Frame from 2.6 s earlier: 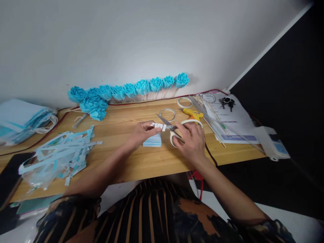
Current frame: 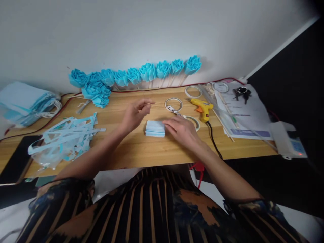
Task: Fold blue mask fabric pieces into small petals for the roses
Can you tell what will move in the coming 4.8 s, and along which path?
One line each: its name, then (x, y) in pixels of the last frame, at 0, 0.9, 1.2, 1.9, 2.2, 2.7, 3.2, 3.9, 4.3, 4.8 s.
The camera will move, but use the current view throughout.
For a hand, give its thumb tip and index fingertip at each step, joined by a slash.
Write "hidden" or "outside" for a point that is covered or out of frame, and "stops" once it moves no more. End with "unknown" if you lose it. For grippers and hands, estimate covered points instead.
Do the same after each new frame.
blue mask fabric piece: (155, 126) (155, 126) (155, 126) (155, 127) (154, 127) (154, 127) (155, 126) (151, 116) (144, 111) (146, 112)
left hand: (151, 105)/(154, 107) (159, 136)/(158, 136) (150, 130)/(158, 134) (147, 125)/(156, 126) (148, 126)/(156, 126) (149, 129)/(155, 131) (153, 122)/(154, 124) (152, 116)/(159, 118) (146, 111)/(151, 109) (148, 113)/(153, 111)
right hand: (166, 125)/(162, 123) (162, 126)/(164, 125) (162, 118)/(161, 119) (158, 131)/(159, 131) (160, 130)/(160, 132) (160, 129)/(161, 131) (157, 128)/(159, 128) (160, 122)/(154, 122) (163, 113)/(157, 108) (156, 114)/(156, 114)

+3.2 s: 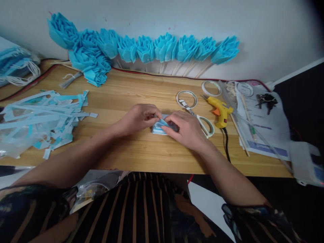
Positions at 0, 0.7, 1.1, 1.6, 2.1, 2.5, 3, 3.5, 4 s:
blue mask fabric piece: (163, 123) (162, 109) (153, 100) (155, 101) (158, 104) (160, 108) (161, 103) (161, 103) (163, 100)
left hand: (160, 117)/(161, 119) (163, 109)/(170, 113) (156, 100)/(161, 99) (158, 104)/(163, 102) (162, 108)/(162, 103) (159, 111)/(161, 100) (161, 106)/(157, 112) (159, 106)/(157, 113) (162, 108)/(158, 115)
right hand: (164, 125)/(166, 125) (170, 119)/(163, 117) (179, 108)/(172, 99) (167, 107)/(166, 107) (167, 109)/(168, 102) (163, 112)/(166, 92) (163, 111)/(163, 103) (168, 107)/(165, 103) (163, 113)/(163, 101)

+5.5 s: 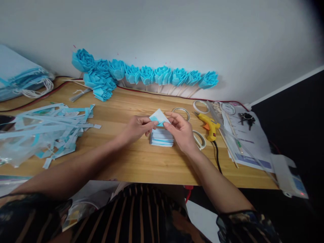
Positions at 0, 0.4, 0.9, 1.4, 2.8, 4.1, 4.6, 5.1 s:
blue mask fabric piece: (159, 118) (161, 116) (164, 120) (164, 126) (160, 127) (162, 124) (164, 122) (162, 120)
left hand: (160, 124)/(152, 132) (160, 124)/(154, 128) (160, 125)/(158, 127) (159, 128)/(156, 133) (161, 124)/(158, 130) (158, 121)/(154, 128) (160, 124)/(158, 129) (159, 124)/(158, 131)
right hand: (163, 124)/(164, 116) (161, 125)/(160, 117) (161, 126)/(161, 124) (164, 124)/(163, 120) (167, 127)/(161, 128) (161, 127)/(162, 132) (164, 124)/(167, 128) (168, 122)/(168, 121)

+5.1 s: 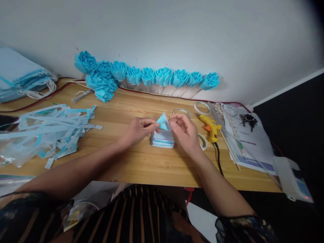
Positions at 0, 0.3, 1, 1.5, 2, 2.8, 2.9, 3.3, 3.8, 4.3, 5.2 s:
blue mask fabric piece: (163, 122) (161, 121) (161, 122) (164, 124) (165, 124) (165, 130) (164, 127) (163, 125) (167, 118) stops
left hand: (160, 125)/(158, 132) (160, 124)/(158, 131) (161, 127)/(158, 134) (161, 128)/(158, 135) (162, 128)/(158, 132) (164, 132)/(157, 135) (163, 129)/(156, 133) (164, 128)/(158, 133) (169, 121)/(161, 127) (165, 124)/(159, 130) (168, 123)/(158, 129)
right hand: (168, 123)/(168, 122) (164, 126)/(166, 127) (166, 125)/(166, 126) (165, 125)/(167, 129) (166, 125)/(167, 129) (173, 118)/(169, 125) (169, 121)/(168, 128) (165, 126)/(167, 131) (172, 126)/(168, 124) (168, 125)/(168, 126) (166, 127)/(166, 128)

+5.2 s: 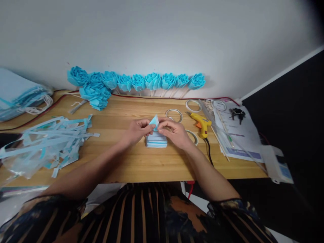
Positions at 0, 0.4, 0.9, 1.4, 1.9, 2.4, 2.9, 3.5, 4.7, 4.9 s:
blue mask fabric piece: (155, 123) (155, 123) (156, 123) (156, 128) (157, 131) (156, 130) (156, 128) (155, 128) (156, 123) (155, 124)
left hand: (158, 126)/(151, 132) (157, 128)/(151, 134) (158, 128)/(151, 134) (158, 133)/(151, 137) (159, 134)/(152, 137) (158, 131)/(152, 135) (158, 129)/(153, 134) (158, 131)/(152, 134) (156, 123)/(151, 130) (158, 126)/(153, 129)
right hand: (157, 130)/(157, 131) (157, 128)/(159, 126) (158, 127)/(155, 123) (157, 130)/(155, 123) (160, 127)/(156, 128) (163, 126)/(153, 127) (162, 127)/(152, 127) (159, 126)/(161, 132) (160, 124)/(162, 128) (159, 125)/(161, 128)

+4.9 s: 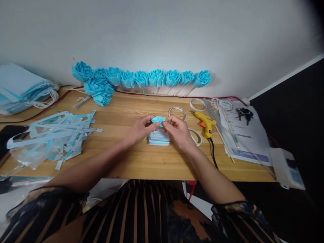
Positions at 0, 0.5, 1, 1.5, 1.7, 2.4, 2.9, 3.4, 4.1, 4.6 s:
left hand: (161, 123)/(156, 126) (158, 123)/(153, 125) (155, 121)/(151, 124) (155, 121)/(151, 125) (156, 121)/(151, 125) (157, 122)/(152, 126) (161, 128)/(155, 131) (162, 128)/(155, 131) (161, 126)/(157, 129) (159, 123)/(155, 128)
right hand: (162, 122)/(164, 126) (174, 114)/(175, 117) (184, 119)/(182, 118) (180, 123)/(179, 124) (181, 123)/(178, 123) (184, 119)/(182, 120) (168, 128)/(161, 127) (167, 128)/(158, 127) (164, 128)/(158, 128) (165, 127)/(159, 122)

